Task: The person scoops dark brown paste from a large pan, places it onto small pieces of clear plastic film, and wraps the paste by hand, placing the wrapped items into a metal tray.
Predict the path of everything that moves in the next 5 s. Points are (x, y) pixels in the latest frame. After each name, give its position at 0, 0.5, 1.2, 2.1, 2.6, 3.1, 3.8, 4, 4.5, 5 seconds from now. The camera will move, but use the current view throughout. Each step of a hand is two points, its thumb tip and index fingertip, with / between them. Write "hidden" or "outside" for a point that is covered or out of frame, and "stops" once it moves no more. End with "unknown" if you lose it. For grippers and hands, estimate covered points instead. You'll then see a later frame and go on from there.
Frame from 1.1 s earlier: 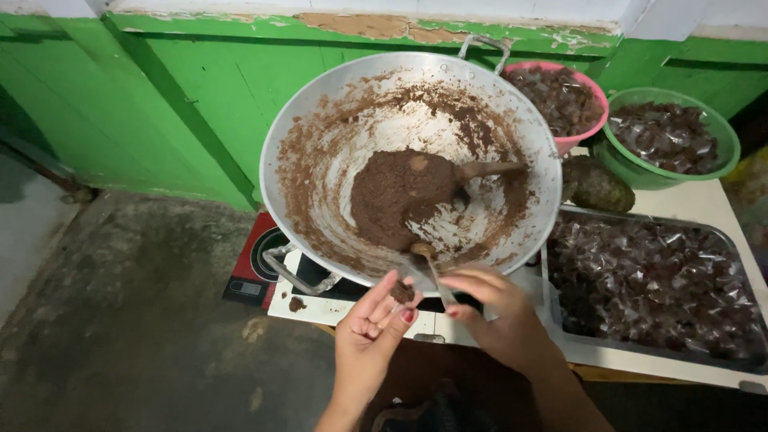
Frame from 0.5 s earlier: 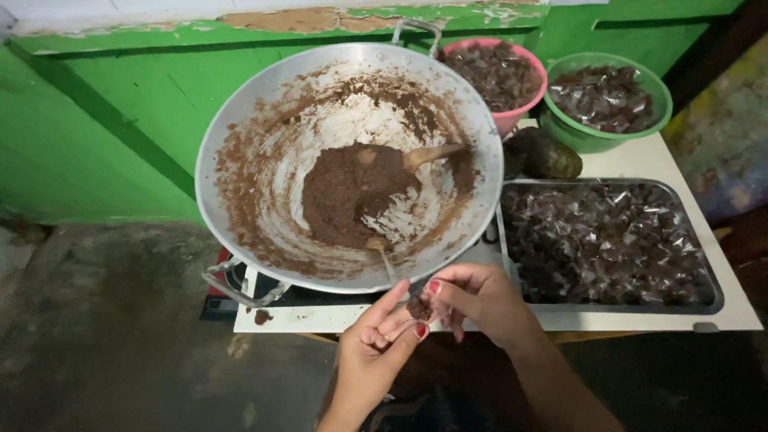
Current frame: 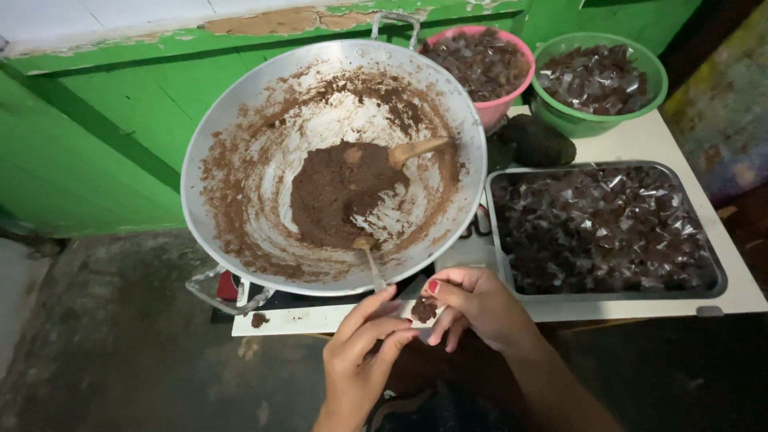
lump of brown paste with clear plastic wrapper: (424, 310) (420, 317) (422, 318) (426, 317) (426, 316) (427, 320) (428, 325) (426, 326) (416, 340) (411, 343)
left hand: (408, 332)/(409, 324) (411, 328)/(411, 329) (415, 327)/(413, 327) (415, 326)/(412, 320) (413, 321)/(410, 316) (418, 321)/(415, 315) (415, 326)/(394, 297) (415, 326)/(397, 295) (419, 351)/(412, 289) (411, 343)/(410, 293)
right hand: (425, 286)/(422, 300) (426, 300)/(414, 309) (429, 327)/(415, 310) (431, 330)/(421, 316) (428, 332)/(420, 319) (433, 315)/(424, 314) (438, 311)/(435, 322) (436, 312)/(431, 320) (429, 328)/(423, 335) (420, 339)/(418, 341)

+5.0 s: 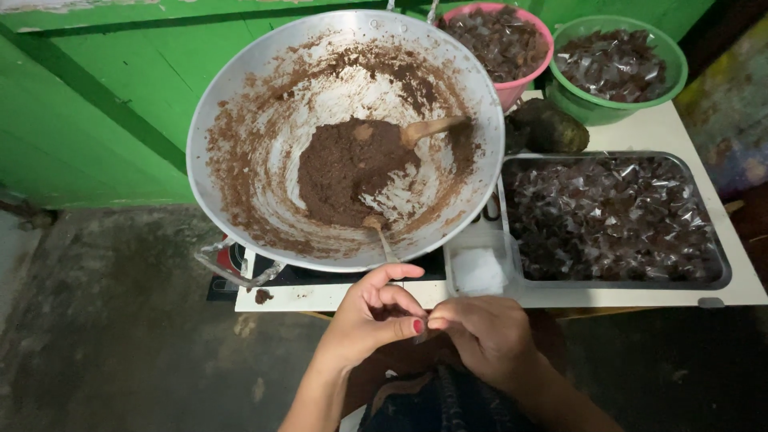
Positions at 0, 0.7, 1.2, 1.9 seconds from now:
lump of brown paste with clear plastic wrapper: (425, 325) (428, 304) stops
left hand: (424, 325)/(422, 276) (433, 320)/(419, 303) (418, 306)/(424, 300) (416, 313)/(419, 292)
right hand: (437, 321)/(433, 323) (445, 301)/(436, 298) (439, 313)/(432, 302) (429, 315)/(423, 302)

